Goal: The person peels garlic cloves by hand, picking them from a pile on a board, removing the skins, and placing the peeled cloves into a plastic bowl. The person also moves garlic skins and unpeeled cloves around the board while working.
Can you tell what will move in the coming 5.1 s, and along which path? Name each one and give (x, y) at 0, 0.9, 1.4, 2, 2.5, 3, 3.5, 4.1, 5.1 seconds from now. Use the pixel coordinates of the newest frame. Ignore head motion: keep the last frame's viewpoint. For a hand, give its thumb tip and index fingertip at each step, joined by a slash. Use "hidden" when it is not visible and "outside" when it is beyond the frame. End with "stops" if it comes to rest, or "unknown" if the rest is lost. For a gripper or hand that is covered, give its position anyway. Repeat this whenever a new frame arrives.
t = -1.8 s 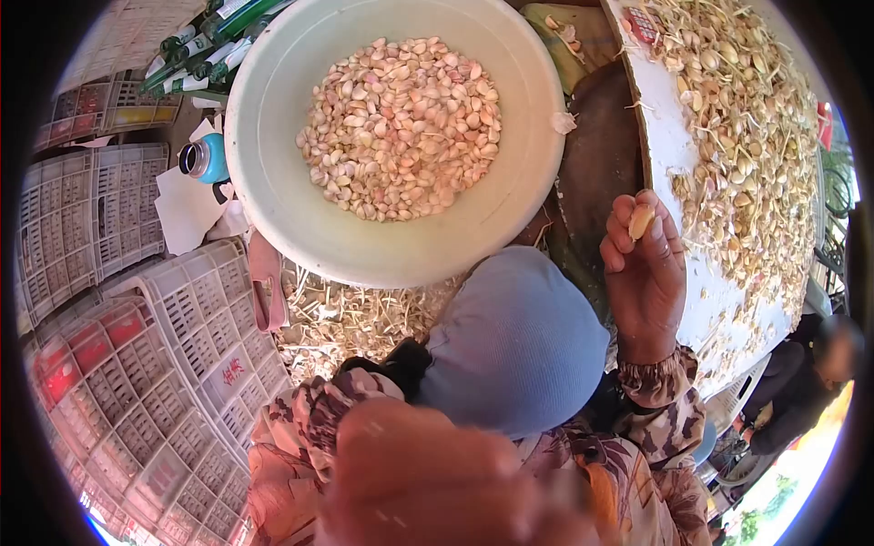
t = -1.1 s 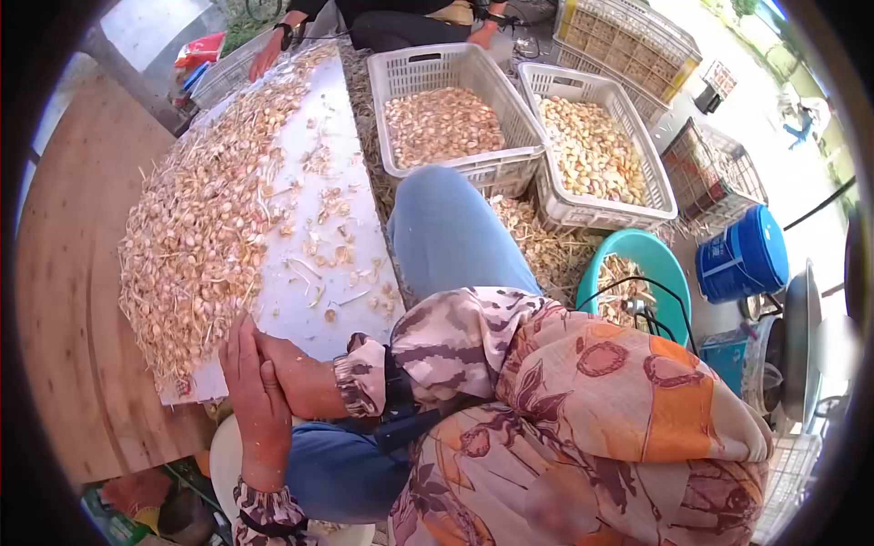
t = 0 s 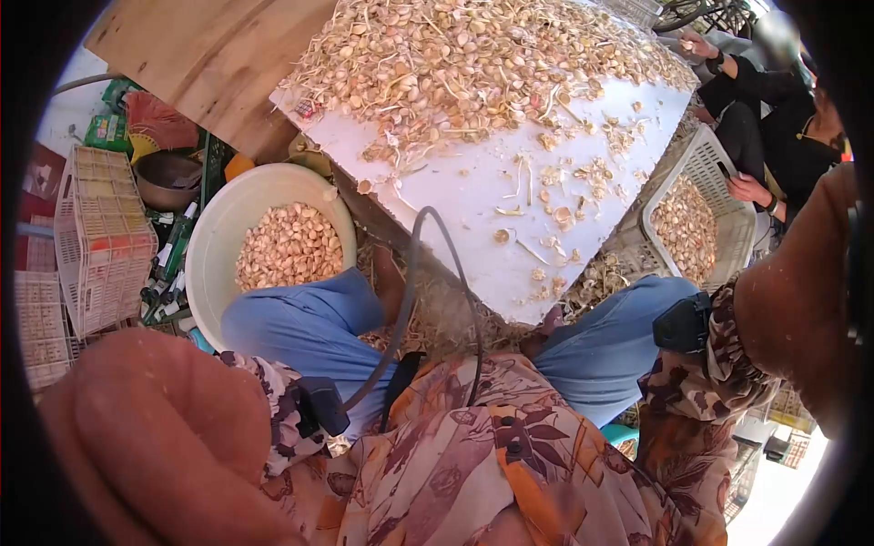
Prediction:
small garlic clove: hidden hidden hidden hidden hidden hidden (519, 86) hidden (529, 148)

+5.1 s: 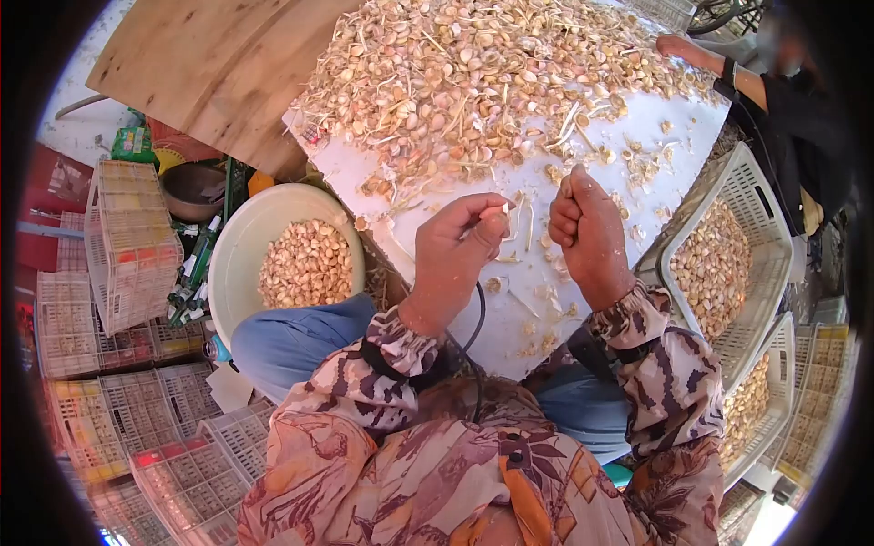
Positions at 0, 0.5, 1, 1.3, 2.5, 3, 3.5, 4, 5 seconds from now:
handful of peeled garlic cloves: hidden hidden hidden (529, 196) (541, 174) (568, 174) (590, 166) hidden hidden
left hand: (510, 232)/(511, 220) outside (444, 145)/(445, 136) (498, 165)/(501, 159) (514, 145)/(513, 127) (503, 151)/(497, 145) (483, 155)/(483, 151) (462, 139)/(472, 126) (400, 295)/(419, 299)
right hand: (578, 172)/(577, 203) (581, 159)/(550, 179) (558, 175)/(542, 191) (543, 160)/(521, 171) (544, 134)/(529, 148) (567, 145)/(559, 150) (591, 135)/(583, 141) (535, 151)/(537, 141) (229, 464)/(228, 479)

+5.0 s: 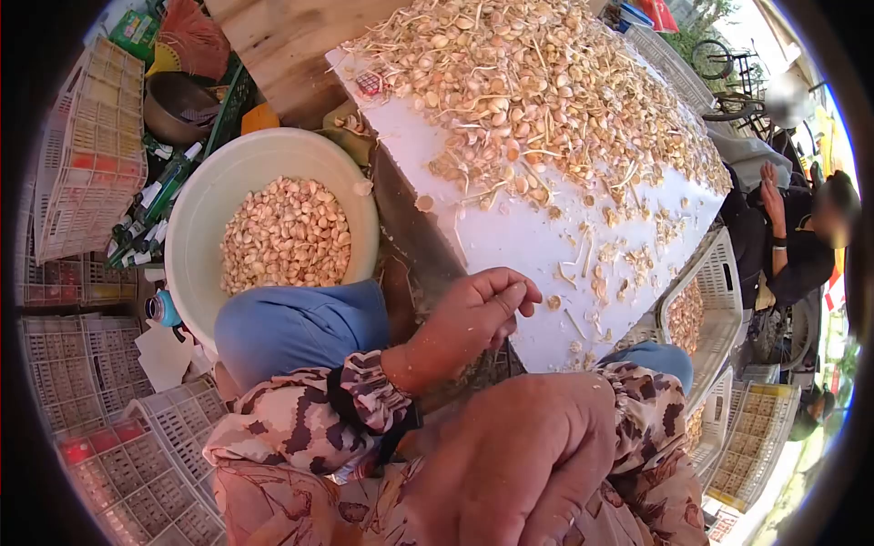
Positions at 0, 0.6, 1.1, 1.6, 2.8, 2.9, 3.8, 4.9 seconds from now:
handful of peeled garlic cloves: hidden hidden (463, 380) (451, 360) hidden hidden (415, 289) hidden
pale garlic clove: hidden hidden outside hidden (629, 411) outside hidden hidden
left hand: (527, 300)/(538, 308) (480, 350)/(494, 362) (468, 354)/(480, 363) (452, 330)/(464, 335) (421, 296)/(432, 288) (456, 294)/(468, 288) (390, 260)/(418, 262) (494, 280)/(501, 304)
right hand: outside (432, 402)/(429, 391) outside outside/(372, 543) (653, 387)/(631, 378) (665, 528)/(640, 525) (498, 168)/(503, 164) (510, 301)/(521, 303)

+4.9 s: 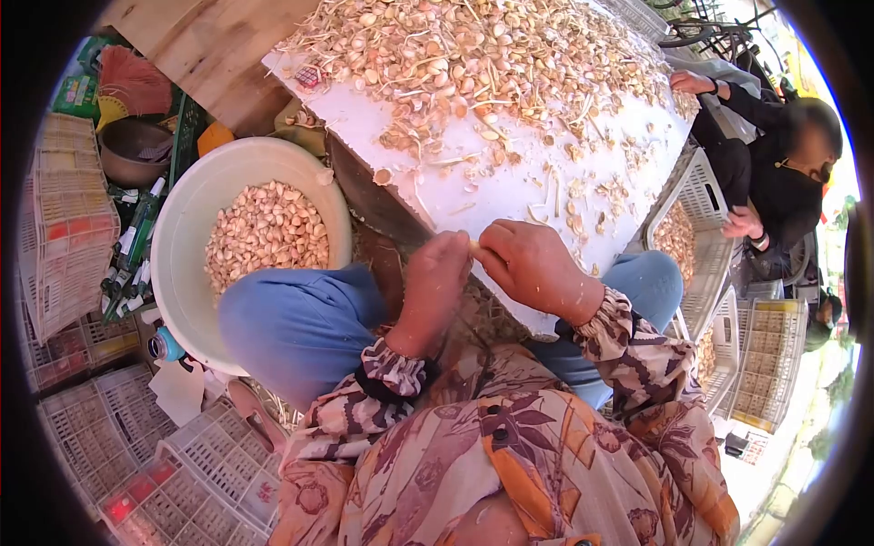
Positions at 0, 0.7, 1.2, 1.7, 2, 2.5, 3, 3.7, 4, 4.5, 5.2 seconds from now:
handful of peeled garlic cloves: hidden (424, 245) (439, 254) (448, 243) (453, 254) (456, 257) hidden hidden hidden hidden (498, 188)
pale garlic clove: hidden hidden hidden hidden hidden hidden hidden hidden (507, 125) (552, 181) hidden
left hand: (461, 237)/(473, 258) (405, 224)/(426, 214) (428, 221)/(445, 228) (436, 213)/(457, 214) (454, 221)/(464, 211) (454, 224)/(464, 214) (446, 245)/(456, 240) (453, 307)/(461, 294) (441, 238)/(454, 219) (561, 184)/(562, 164) (500, 153)/(524, 162)
right hand: (481, 254)/(494, 253) (498, 141)/(490, 133) (387, 146)/(375, 118) (520, 146)/(509, 113) (480, 82)/(482, 78) (456, 84)/(453, 73) (460, 87)/(448, 75) (470, 101)/(461, 96) (529, 123)/(499, 113) (566, 180)/(544, 176) (619, 131)/(597, 133)

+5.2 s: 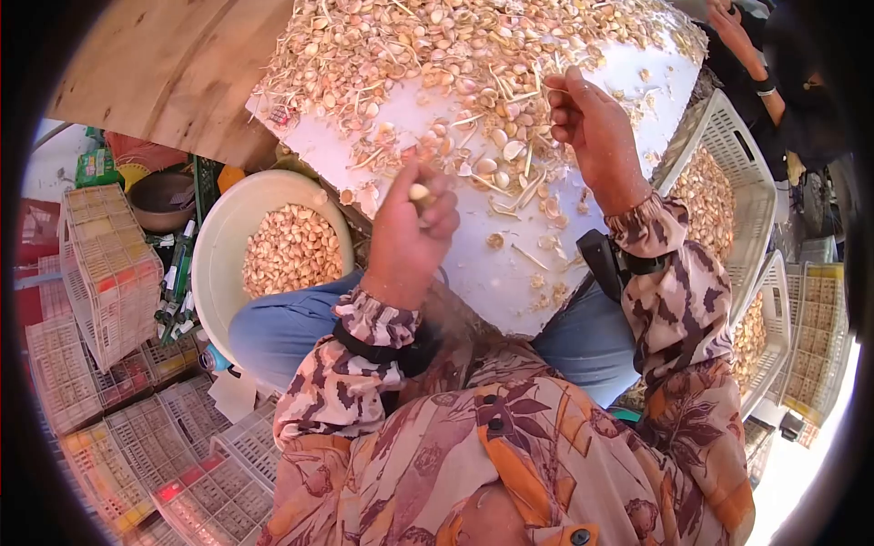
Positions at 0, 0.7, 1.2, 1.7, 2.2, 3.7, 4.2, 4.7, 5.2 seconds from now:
handful of peeled garlic cloves: (419, 195) (506, 220) (599, 151) (613, 153) (627, 156) (604, 114) (609, 130) (562, 189) (560, 208)
pinkish garlic clove: hidden hidden (476, 73) (527, 133) hidden hidden hidden hidden hidden
left hand: (414, 158)/(444, 160) (483, 61)/(479, 43) (477, 66)/(484, 65) (528, 146)/(530, 116) (633, 506)/(650, 495) (536, 66)/(535, 61) (518, 119)/(511, 114) (535, 170)/(543, 161) (509, 125)/(517, 119)
right hand: (556, 91)/(533, 100) (500, 176)/(490, 184) (594, 119)/(583, 121) (542, 127)/(532, 127) (621, 118)/(607, 116) (578, 111)/(582, 106) (606, 105)/(593, 109) (551, 160)/(548, 171) (549, 168)/(542, 186)

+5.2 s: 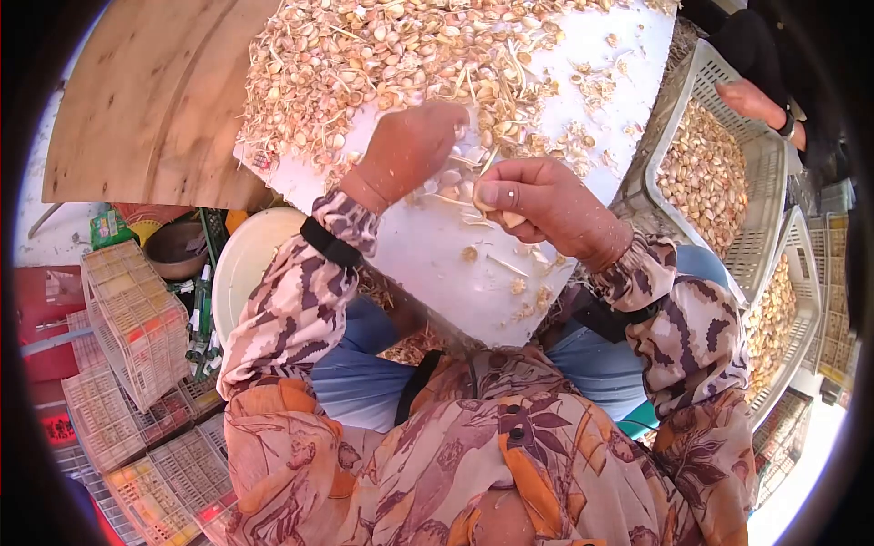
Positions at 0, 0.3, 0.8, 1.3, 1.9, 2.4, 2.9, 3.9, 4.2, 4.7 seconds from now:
handful of peeled garlic cloves: (512, 217) (564, 133) hidden hidden hidden hidden hidden (507, 257) (776, 413) hidden
pale garlic clove: hidden (547, 94) (474, 122) hidden hidden hidden hidden hidden hidden hidden
left hand: (454, 135)/(461, 126) (456, 92)/(456, 88) (466, 121)/(476, 122) (460, 124)/(462, 120) (483, 86)/(490, 76) (452, 109)/(453, 109) (452, 166)/(453, 161) (435, 268)/(486, 203) (280, 223)/(324, 181) (332, 200)/(344, 191)
right hand: (490, 177)/(491, 197) (561, 86)/(533, 91) (483, 131)/(483, 140) (489, 161)/(486, 164) (533, 100)/(531, 112) (494, 133)/(506, 144) (473, 172)/(470, 166) (519, 238)/(517, 223) (799, 402)/(802, 390) (609, 176)/(603, 164)

